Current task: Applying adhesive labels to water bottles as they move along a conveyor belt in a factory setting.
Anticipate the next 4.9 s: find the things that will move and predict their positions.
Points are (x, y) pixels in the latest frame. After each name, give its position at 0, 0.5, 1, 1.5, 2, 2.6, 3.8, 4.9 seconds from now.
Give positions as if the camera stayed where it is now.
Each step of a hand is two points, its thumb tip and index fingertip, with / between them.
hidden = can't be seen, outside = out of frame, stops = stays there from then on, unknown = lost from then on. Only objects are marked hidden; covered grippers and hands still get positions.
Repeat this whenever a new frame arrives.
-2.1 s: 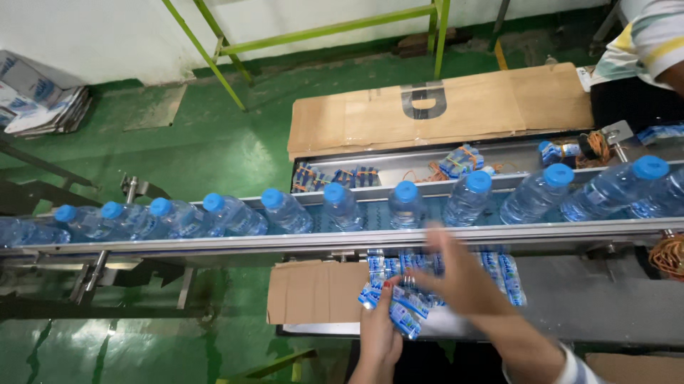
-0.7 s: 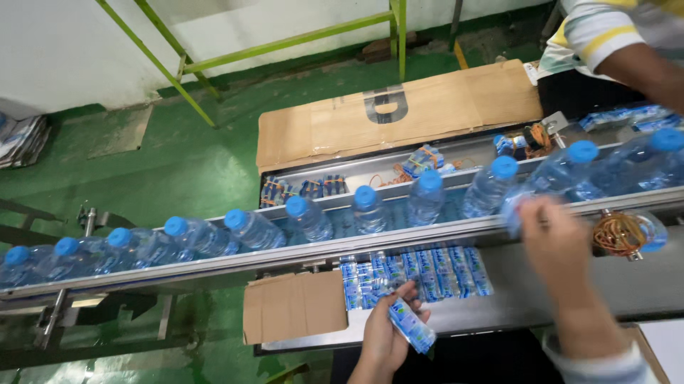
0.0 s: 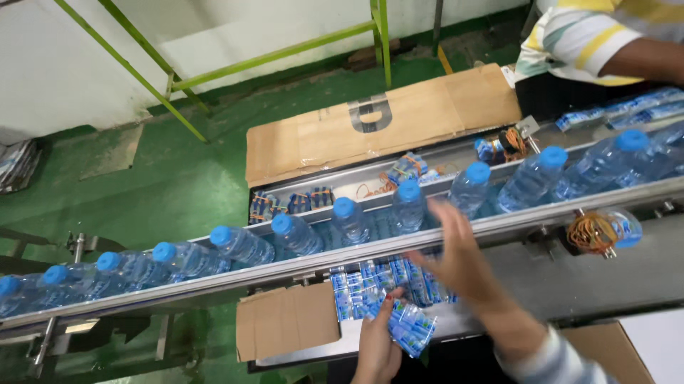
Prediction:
bunch of blue bottle labels: (409, 326) (430, 341) (415, 330) (404, 331) (412, 331) (415, 327) (415, 325) (425, 332)
blue sleeve label: hidden (462, 288) (441, 185) hidden hidden hidden hidden hidden
blue sleeve label: hidden hidden hidden hidden (429, 316) (430, 204) hidden hidden
left hand: (390, 301)/(403, 294) (427, 304)/(435, 316) (401, 298)/(414, 304) (392, 307)/(408, 304) (411, 310)/(415, 309) (399, 302)/(416, 296) (399, 297)/(416, 293) (409, 305)/(428, 299)
right hand: (407, 262)/(430, 210) (475, 314)/(475, 284) (438, 192)/(445, 200) (385, 236)/(408, 184) (429, 322)/(428, 323) (419, 220)/(441, 178) (431, 220)/(464, 171) (458, 209)/(492, 166)

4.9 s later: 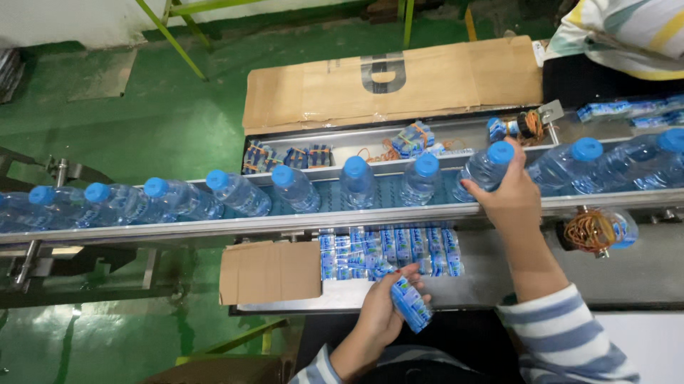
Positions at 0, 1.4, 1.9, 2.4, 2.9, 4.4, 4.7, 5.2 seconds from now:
bunch of blue bottle labels: (409, 303) (418, 297) (431, 301) (432, 303) (430, 305) (394, 294) (388, 301) (378, 303)
blue sleeve label: hidden (438, 289) (600, 194) (554, 156) (523, 125) hidden hidden hidden
blue sleeve label: hidden hidden hidden hidden hidden (411, 289) (440, 255) hidden
left hand: (399, 276)/(418, 272) (421, 274)/(426, 271) (426, 275)/(440, 270) (425, 277)/(437, 272) (424, 279)/(436, 277) (397, 277)/(396, 276) (390, 277)/(393, 276) unknown
right hand: (466, 188)/(511, 147) (454, 291)/(451, 293) (625, 201)/(625, 209) (558, 167)/(580, 145) (539, 134)/(540, 132) (414, 292)/(416, 294) (459, 270)/(450, 258) (387, 181)/(407, 150)

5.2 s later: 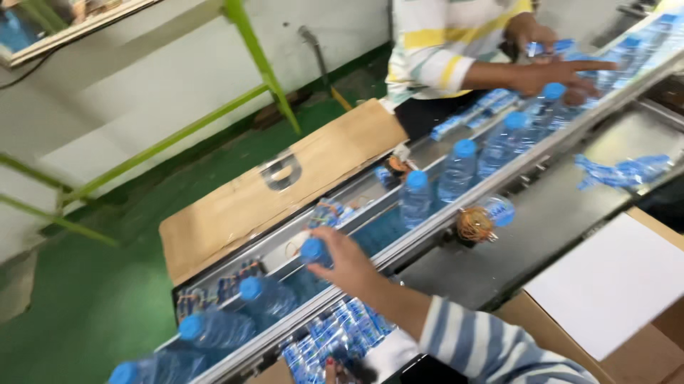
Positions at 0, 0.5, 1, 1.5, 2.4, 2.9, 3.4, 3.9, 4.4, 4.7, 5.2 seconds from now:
bunch of blue bottle labels: outside outside (352, 378) (355, 377) (360, 374) (387, 369) (368, 381) outside outside (349, 374) (357, 373)
blue sleeve label: hidden hidden (382, 371) (407, 228) hidden hidden hidden hidden hidden hidden hidden
blue sleeve label: hidden hidden hidden hidden hidden (397, 354) (346, 230) hidden hidden hidden hidden
blue sleeve label: hidden hidden hidden hidden hidden hidden hidden hidden hidden (368, 369) (302, 262)
right hand: (308, 272)/(309, 239) (289, 328)/(283, 265) (389, 381)/(389, 371) (422, 245)/(422, 240) (379, 368)/(368, 337) (401, 356)/(402, 360) (355, 248)/(357, 251) (291, 302)/(284, 251) outside/(341, 356) (383, 373)/(378, 364) (319, 276)/(330, 271)

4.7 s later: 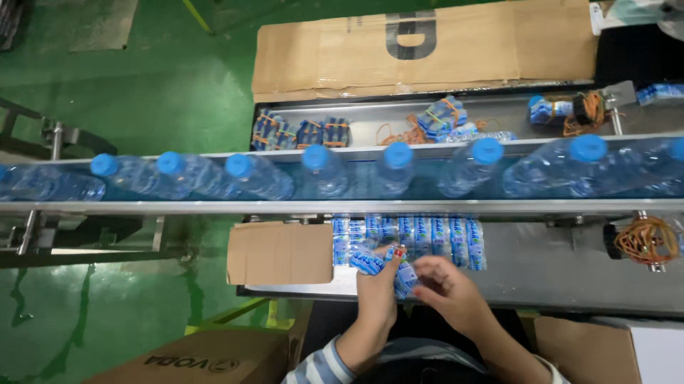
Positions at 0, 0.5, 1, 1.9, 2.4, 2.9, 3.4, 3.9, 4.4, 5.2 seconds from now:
bunch of blue bottle labels: (387, 270) (398, 277) (375, 277) (395, 287) (421, 291) (410, 283) (420, 296) (409, 296) (411, 294) (422, 293)
blue sleeve label: (406, 278) (424, 151) hidden hidden hidden hidden hidden hidden hidden hidden
blue sleeve label: hidden hidden hidden hidden hidden hidden (619, 196) (527, 155) hidden hidden
left hand: (400, 259)/(399, 255) (387, 256)/(404, 248) (372, 258)/(376, 250) (386, 262)/(388, 260) (416, 268)/(435, 261) (403, 262)/(417, 258) (424, 270)/(428, 273) (403, 276)/(423, 269) (406, 272)/(424, 266) (419, 268)/(426, 267)
right hand: (419, 290)/(417, 280) (432, 177)/(447, 180) (395, 276)/(401, 254) (422, 216)/(462, 171) (569, 206)/(569, 202) (462, 234)/(496, 202) (631, 215)/(623, 221) (517, 178)/(566, 143) (448, 202)/(509, 136) (568, 160)/(579, 141)

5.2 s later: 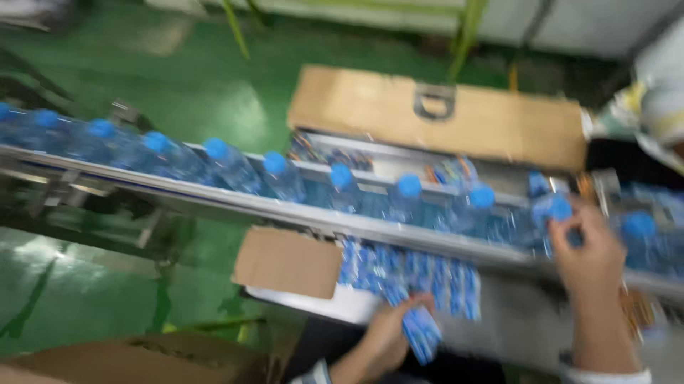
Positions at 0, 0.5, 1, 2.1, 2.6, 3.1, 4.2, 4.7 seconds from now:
bunch of blue bottle labels: (419, 330) (408, 305) (413, 323) (409, 320) hidden hidden (402, 331) (413, 338)
blue sleeve label: hidden hidden hidden hidden hidden hidden (417, 326) (489, 217)
left hand: (420, 305)/(427, 305) (409, 286)/(398, 303) (420, 296)/(424, 299) (417, 306)/(413, 303) (419, 295)/(415, 288) (427, 294)/(428, 292) (410, 315)/(411, 317) (412, 311)/(428, 315)
right hand: (566, 229)/(576, 215) (475, 244)/(521, 217) (492, 313)/(487, 306) (436, 323)/(437, 318) unknown

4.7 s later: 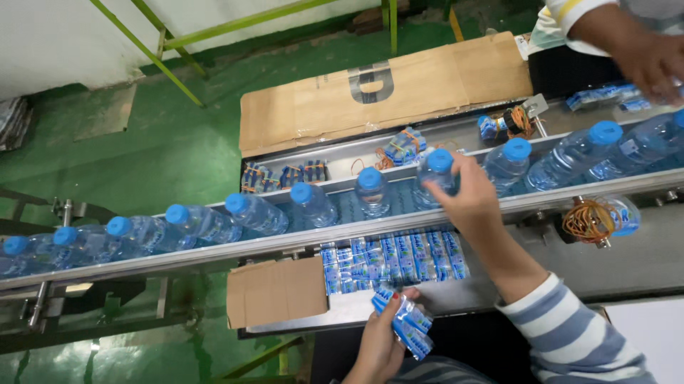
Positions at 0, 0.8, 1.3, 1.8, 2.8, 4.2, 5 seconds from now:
bunch of blue bottle labels: (407, 323) (415, 326) (411, 317) (403, 321) (340, 327) (380, 311) (367, 314)
blue sleeve label: hidden (518, 196) (429, 251) (397, 277) hidden hidden hidden
blue sleeve label: hidden hidden hidden hidden hidden (387, 264) (318, 206)
left hand: (398, 298)/(415, 296) (410, 295)/(421, 296) (400, 290)/(417, 298) (397, 294)/(412, 280) (337, 304)/(337, 310) (362, 289)/(376, 279) (355, 293)/(369, 285)
right hand: (426, 194)/(446, 178) (538, 218)/(540, 219) (460, 259)/(455, 261) (426, 288)/(425, 295) (313, 218)/(323, 172) (406, 260)/(404, 262) (308, 225)/(313, 171)

